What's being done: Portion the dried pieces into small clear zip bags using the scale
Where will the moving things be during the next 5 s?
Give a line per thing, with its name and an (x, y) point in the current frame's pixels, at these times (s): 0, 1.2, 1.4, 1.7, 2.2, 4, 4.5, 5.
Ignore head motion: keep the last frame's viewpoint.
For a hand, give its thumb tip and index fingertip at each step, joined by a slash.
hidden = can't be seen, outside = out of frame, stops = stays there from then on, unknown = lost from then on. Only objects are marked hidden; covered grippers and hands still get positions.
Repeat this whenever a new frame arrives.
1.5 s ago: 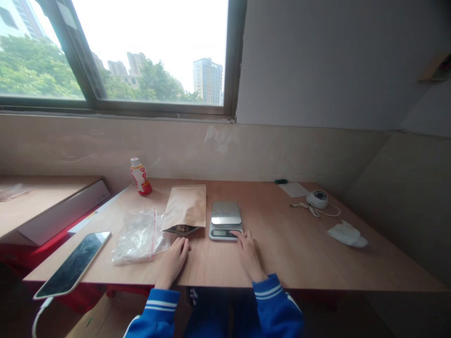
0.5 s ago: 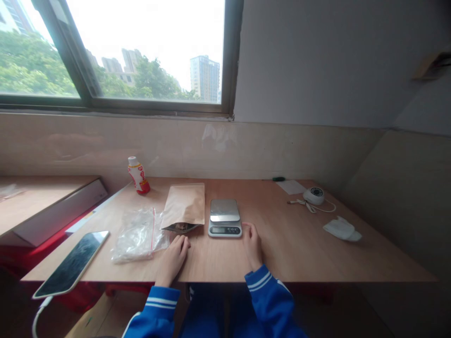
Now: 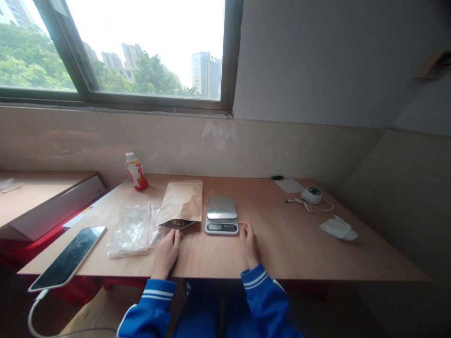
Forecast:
bunch of small dried slices: hidden (199, 220) (224, 204) stops
round pale dried piece: hidden hidden hidden hidden hidden hidden (176, 221) (220, 215)
left hand: (179, 232)/(180, 238) (204, 224)/(194, 220) (225, 209)/(218, 203) (221, 205)/(214, 199) (179, 230)/(165, 223) (181, 219)/(177, 222) (182, 222)/(168, 223) (225, 218)/(214, 216)

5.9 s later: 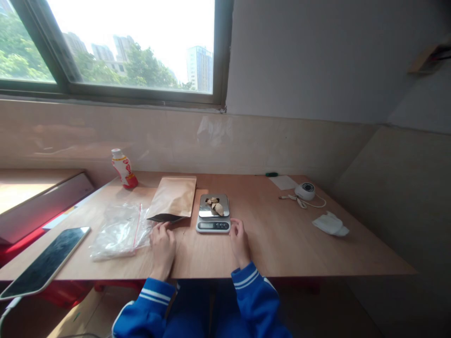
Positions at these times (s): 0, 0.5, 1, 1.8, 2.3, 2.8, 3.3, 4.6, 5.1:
small clear zip bag: hidden hidden hidden hidden hidden hidden (143, 229) (216, 224) (210, 234)
bunch of brown dried slices: hidden hidden hidden (187, 222) (205, 211) (207, 207) stops
left hand: (168, 230)/(170, 223) (179, 220)/(175, 222) (181, 215)/(175, 220) (192, 229)/(190, 232) (199, 214)/(200, 213) (198, 213)/(198, 212) (146, 228)/(145, 222) (205, 241)/(209, 228) (198, 238)/(200, 236)
right hand: (233, 225)/(231, 222) (232, 225)/(230, 222) (232, 225)/(229, 222) (232, 226)/(229, 222) (232, 225)/(229, 222) (232, 225)/(228, 222) (232, 225)/(229, 222) (213, 233)/(211, 236) (220, 228)/(220, 240)

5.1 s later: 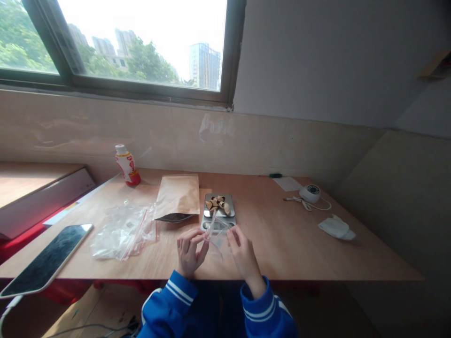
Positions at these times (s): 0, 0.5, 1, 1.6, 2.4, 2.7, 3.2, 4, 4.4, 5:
small clear zip bag: (218, 235) (207, 225) (199, 220) (209, 221) (200, 234) (201, 236) (199, 231) (202, 228) stops
round pale dried piece: (227, 207) (226, 207) (227, 200) (208, 212) (204, 224) (204, 239) (206, 237) (209, 235) stops
left hand: (205, 239)/(207, 236) (197, 232)/(196, 226) (193, 227)/(190, 224) (202, 227)/(200, 222) (188, 222)/(183, 212) (187, 222)/(182, 214) (182, 221)/(185, 223) (185, 223)/(189, 227) (185, 224)/(190, 223) (187, 224)/(192, 224)
right hand: (228, 229)/(228, 241) (224, 212)/(224, 206) (231, 202)/(230, 200) (218, 203)/(214, 201) (209, 230)/(207, 223) (209, 227)/(203, 226) (218, 221)/(206, 222) (214, 210)/(215, 210) (212, 206)/(215, 205) (217, 209)/(219, 205)

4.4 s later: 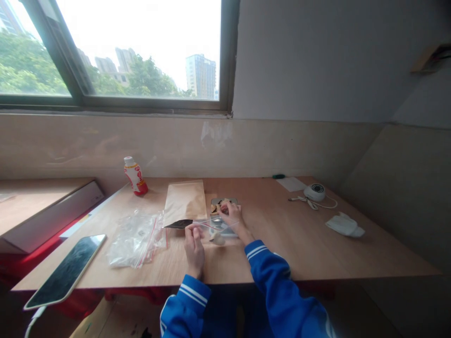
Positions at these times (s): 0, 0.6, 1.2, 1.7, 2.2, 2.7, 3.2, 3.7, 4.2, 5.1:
small clear zip bag: (211, 232) (212, 233) (213, 236) (212, 237) (212, 238) (210, 244) (210, 245) (217, 239) stops
bunch of small dried slices: (225, 204) (225, 204) (224, 203) (224, 206) (222, 215) (215, 231) hidden hidden hidden (224, 239)
round pale dried piece: (218, 239) (219, 240) (218, 245) (219, 243) (220, 243) (215, 257) (212, 257) (223, 248) (221, 248) hidden
bunch of brown dried slices: (221, 208) (223, 209) (211, 221) (214, 229) (216, 228) hidden hidden hidden hidden hidden
right hand: (219, 210)/(221, 210) (223, 213)/(226, 209) (231, 201)/(227, 199) (228, 206)/(227, 204) (225, 219)/(223, 211) (218, 231)/(213, 230) (217, 242)/(215, 229) (226, 234)/(225, 228) (229, 230)/(225, 232) (228, 231)/(227, 223)

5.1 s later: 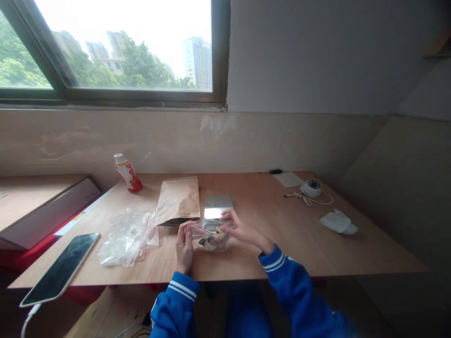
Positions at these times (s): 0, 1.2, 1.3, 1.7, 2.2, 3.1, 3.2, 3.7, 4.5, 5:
small clear zip bag: (211, 238) (224, 239) (224, 239) (222, 240) stops
bunch of small dried slices: (215, 239) (227, 240) (227, 240) (226, 241) stops
left hand: (190, 228)/(194, 225) (204, 229)/(205, 228) stops
right hand: (219, 231)/(219, 222) (245, 224)/(239, 226) (245, 224)/(240, 226) (245, 224)/(242, 226) (243, 224)/(242, 226) (241, 224)/(239, 226) (240, 224)/(239, 225) stops

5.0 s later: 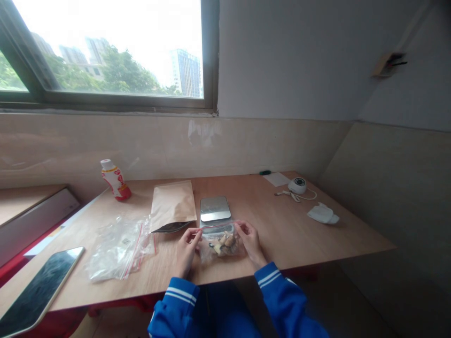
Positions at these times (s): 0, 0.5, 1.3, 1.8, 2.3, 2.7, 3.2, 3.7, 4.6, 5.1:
bunch of small dried slices: (223, 243) (222, 243) (223, 244) (223, 245) (223, 246) (223, 244) (221, 247) (221, 248) (215, 248) (215, 250)
right hand: (235, 225)/(235, 225) (233, 226)/(231, 226) (235, 226)/(234, 227) (233, 227)/(230, 227) (232, 228)/(231, 229) (232, 227)/(231, 227) (228, 230)/(227, 230) (228, 229)/(228, 229) (222, 232)/(223, 232) (219, 233)/(218, 234)

